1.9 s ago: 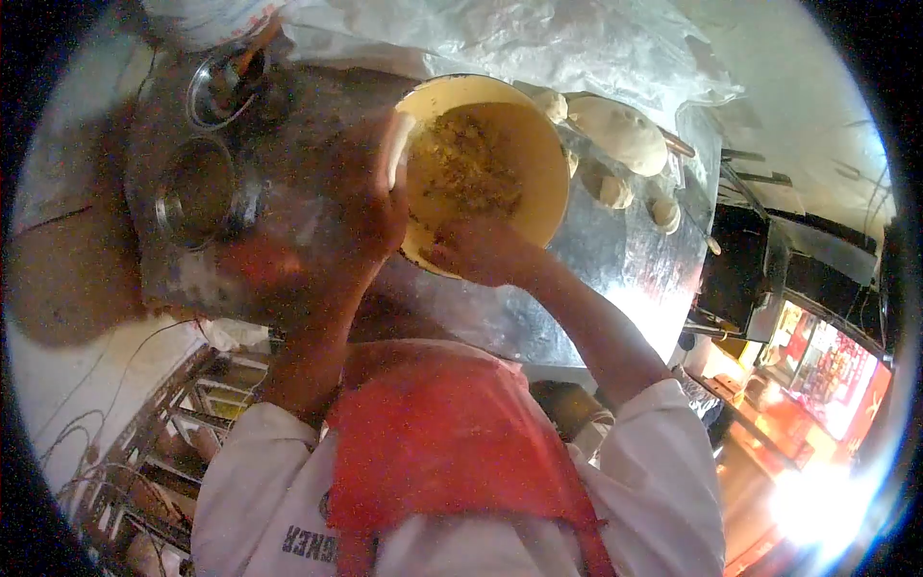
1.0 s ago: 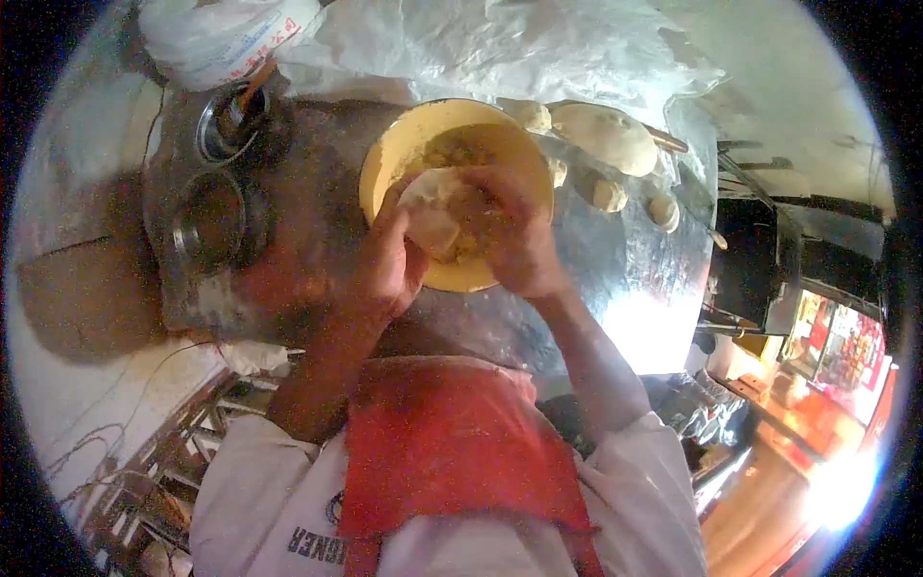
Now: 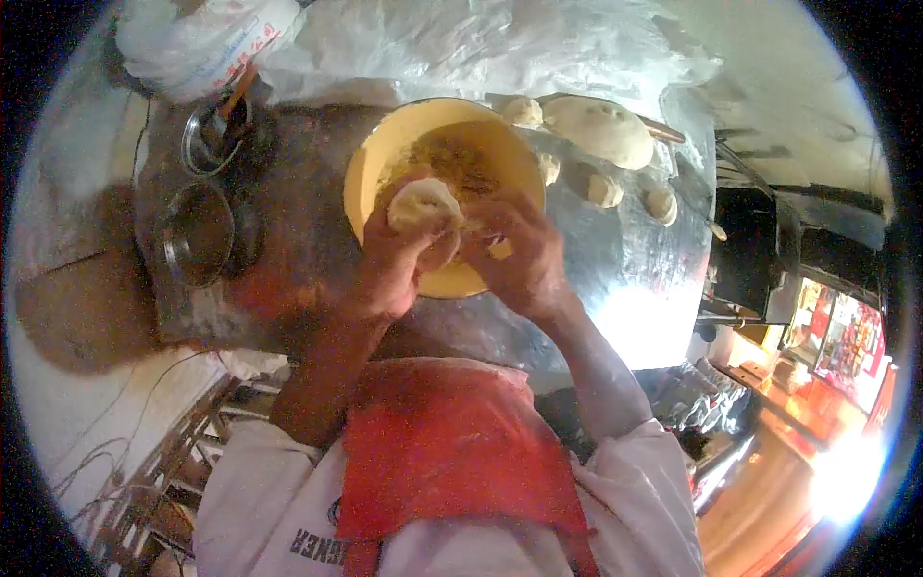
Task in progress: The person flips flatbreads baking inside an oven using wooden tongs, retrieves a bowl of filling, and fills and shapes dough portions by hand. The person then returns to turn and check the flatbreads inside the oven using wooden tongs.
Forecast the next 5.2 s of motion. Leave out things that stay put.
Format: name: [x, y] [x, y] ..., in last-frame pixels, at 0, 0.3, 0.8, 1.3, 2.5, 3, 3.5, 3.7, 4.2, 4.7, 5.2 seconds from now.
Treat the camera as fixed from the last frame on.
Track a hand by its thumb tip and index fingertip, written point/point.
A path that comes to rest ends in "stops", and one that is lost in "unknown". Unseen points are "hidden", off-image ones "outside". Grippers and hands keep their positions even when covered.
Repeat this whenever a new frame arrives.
dough portion: [424, 211] [411, 199] [432, 214] [447, 249] [690, 221] [637, 219] stops
dough portion: [604, 190] [604, 190] [604, 190] [604, 190] [604, 190] [579, 196] [527, 209] [490, 219] [360, 292] [346, 265] [348, 235]
left hand: [434, 217]/[430, 179] [387, 163]/[417, 158] [433, 201]/[450, 185] [462, 271]/[478, 244] [630, 221]/[623, 178] [598, 194]/[584, 164] [559, 237]/[560, 183] [468, 211]/[487, 215] [311, 290]/[344, 297] [319, 271]/[337, 243] [367, 226]/[360, 216]
right hand: [475, 238]/[471, 203] [442, 241]/[437, 185] [444, 249]/[437, 220] [465, 249]/[474, 229] [662, 238]/[693, 231] [599, 177]/[597, 170] [605, 240]/[598, 232] [524, 265]/[539, 241] [348, 324]/[361, 313] [356, 364]/[332, 334] [455, 253]/[455, 236]

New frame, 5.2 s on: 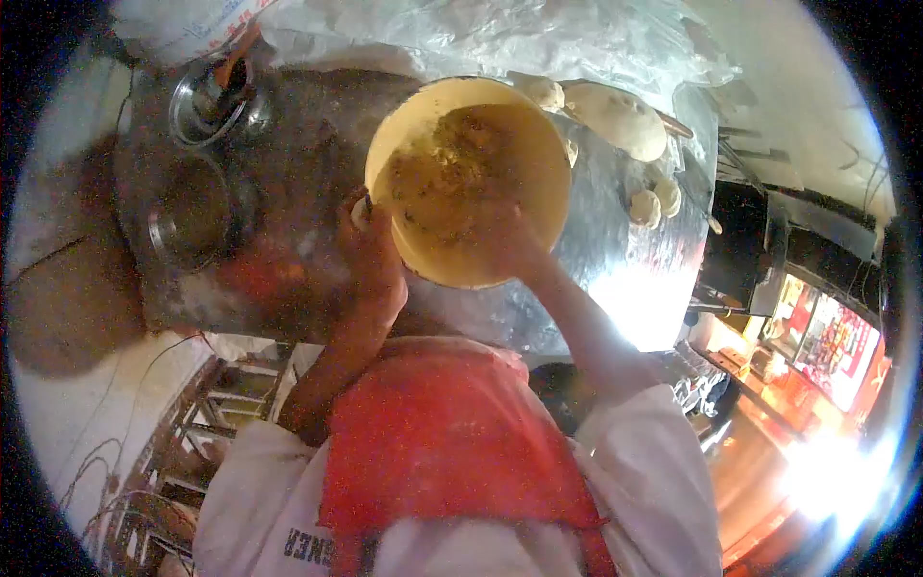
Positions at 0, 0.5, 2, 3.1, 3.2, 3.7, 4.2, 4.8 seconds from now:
dough portion: [359, 212] [355, 190] hidden [440, 170] [440, 165] [420, 185] [437, 240] [507, 207]
left hand: [386, 204]/[376, 193] [376, 181]/[365, 176] [351, 174]/[353, 164] [447, 154]/[465, 144] [463, 160]/[468, 135] [435, 168]/[436, 141] [459, 222]/[485, 218] [576, 240]/[575, 203]
right hand: [468, 234]/[468, 215] [412, 230]/[412, 218] [427, 271]/[432, 257] [468, 206]/[483, 161] [472, 201]/[490, 155] [494, 198]/[497, 166] [483, 266]/[497, 241] [633, 220]/[583, 215]

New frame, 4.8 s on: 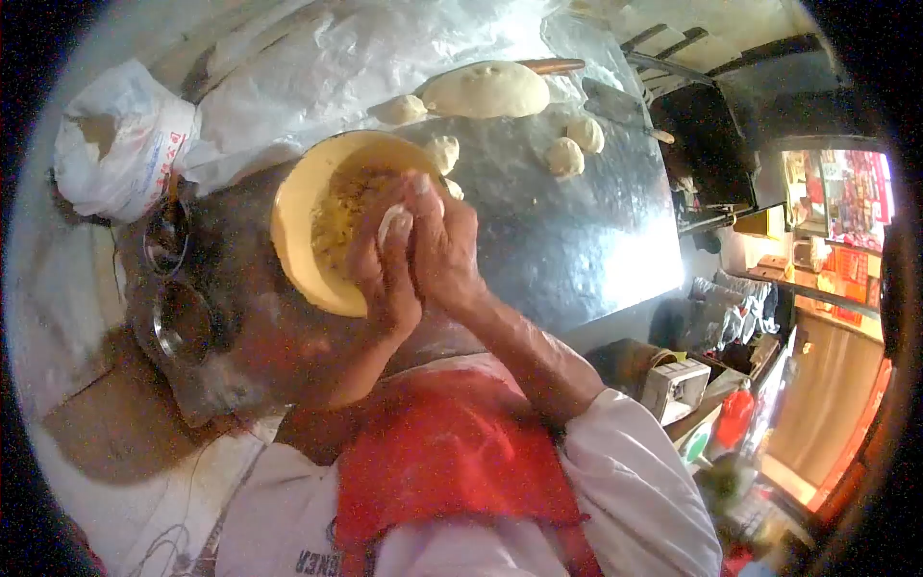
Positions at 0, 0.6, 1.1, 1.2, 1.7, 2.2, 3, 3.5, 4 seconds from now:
dough portion: [394, 224] [531, 140] stops
dough portion: [443, 153] [443, 153] [401, 178] [392, 186] [301, 246] [245, 291] [275, 258] [303, 274] [346, 233]
left hand: [406, 223]/[406, 192] [386, 159]/[389, 149] [378, 163]/[380, 139] [377, 187]/[378, 153] [245, 302]/[280, 304] [246, 284]/[236, 270] [272, 246]/[252, 239] [281, 279]/[282, 254] [321, 224]/[329, 204]
right hand: [424, 176]/[400, 198] [468, 162]/[464, 138] [434, 135]/[413, 145] [395, 158]/[385, 159] [274, 316]/[293, 301] [356, 288]/[334, 257] [338, 295]/[335, 282] [377, 219]/[366, 217] [338, 254]/[333, 221]

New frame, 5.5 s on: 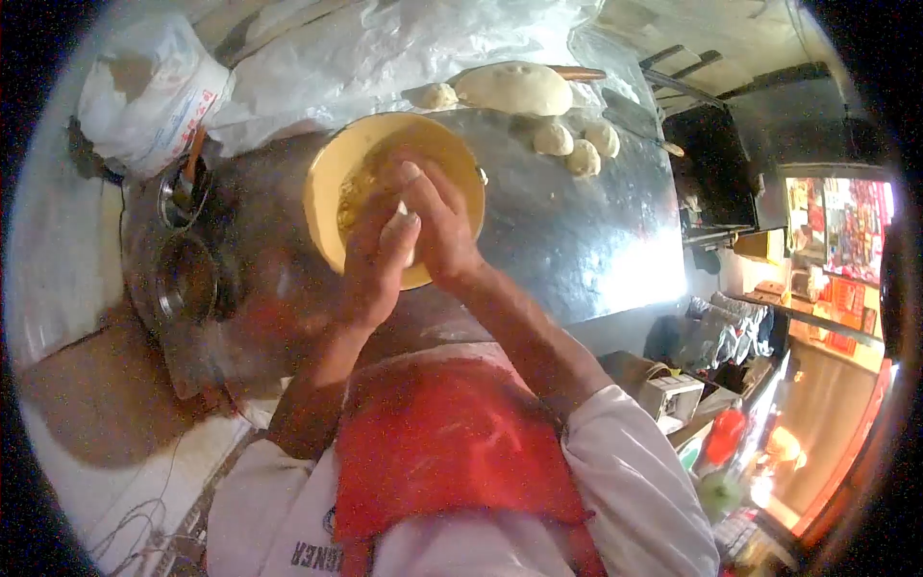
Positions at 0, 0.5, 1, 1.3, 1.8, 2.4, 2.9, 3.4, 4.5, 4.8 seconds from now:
yellow enamel bowl of filling: [394, 199] [394, 199] [394, 199] [394, 199] [394, 199] [394, 199] [374, 193] [380, 192] [387, 191] [387, 191]
dough portion: [405, 231] [534, 146] [529, 166] stops
dough portion: [483, 177] [483, 177] [492, 157] [499, 141] [416, 183] [305, 254] [281, 223] [287, 221] [344, 212] [341, 178]
left hand: [405, 209]/[412, 188] [429, 116]/[444, 90] [437, 146]/[443, 141] [427, 159]/[430, 145] [473, 207]/[455, 171] [278, 254]/[298, 231] [295, 221]/[286, 211] [292, 219]/[284, 212] [333, 202]/[340, 193] [331, 167]/[347, 158]
right hand: [404, 179]/[395, 180] [539, 112]/[544, 104] [460, 184]/[459, 159] [483, 157]/[494, 127] [466, 161]/[456, 156] [343, 320]/[315, 290] [366, 230]/[354, 186] [348, 230]/[339, 209] [401, 179]/[404, 154] [355, 194]/[341, 160]

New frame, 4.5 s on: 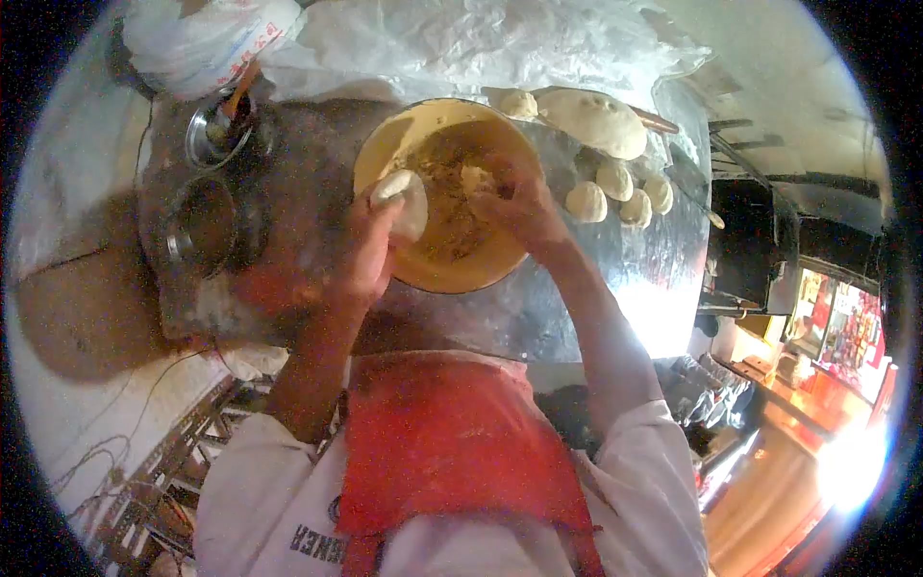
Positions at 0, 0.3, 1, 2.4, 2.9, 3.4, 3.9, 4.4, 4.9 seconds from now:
yellow enamel bowl of filling: [448, 195] [448, 195] [448, 195] [448, 195] [448, 195] [447, 196] [425, 21] outside outside
dough portion: [635, 209] [635, 209] [635, 209] [635, 209] [635, 209] [635, 209] [635, 209] [635, 209] [588, 223]
dough portion: [399, 203] [409, 170] [407, 187] [463, 194] [506, 236] [558, 166] [558, 166] [578, 166] [481, 166]
left hand: [396, 194]/[402, 182] [406, 157]/[421, 149] [416, 188]/[411, 159] [459, 208]/[476, 191] [555, 240]/[565, 203] [377, 204]/[355, 175] [353, 85]/[381, 81] [583, 189]/[598, 173] [571, 221]/[579, 176]
right hand: [475, 191]/[482, 163] [426, 196]/[421, 154] [457, 213]/[452, 177] [504, 209]/[498, 182] [562, 209]/[533, 212] [567, 200]/[566, 172] [578, 203]/[585, 182] [642, 211]/[647, 209] [624, 218]/[596, 214]

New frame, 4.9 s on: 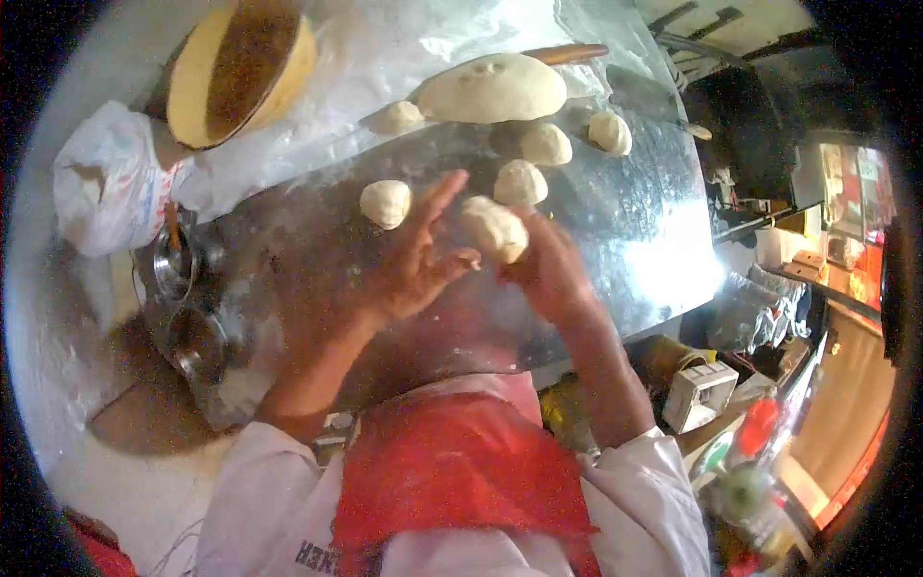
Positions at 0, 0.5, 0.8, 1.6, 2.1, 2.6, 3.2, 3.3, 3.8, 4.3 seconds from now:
dough portion: [495, 229] [433, 366] [449, 390] [686, 256] [665, 261] [533, 261] [418, 265] stops
dough portion: [385, 203] [385, 203] [385, 203] [385, 203] [385, 203] [385, 203] [394, 195] [393, 186] [518, 270] [549, 303]
left hand: [460, 245]/[452, 187] [426, 367]/[423, 324] [460, 391]/[466, 331] [696, 279]/[687, 208] [666, 281]/[655, 233] [508, 269]/[512, 241] [399, 206]/[389, 175] [397, 198]/[383, 165] [523, 276]/[526, 249] [573, 323]/[581, 274]
right hand: [529, 210]/[500, 216] [457, 368]/[482, 340] [472, 392]/[487, 369] [700, 209]/[643, 208] [684, 234]/[644, 231] [534, 254]/[510, 254] [542, 313]/[539, 293] [537, 318]/[535, 293] [542, 285]/[548, 253] [591, 280]/[599, 211]

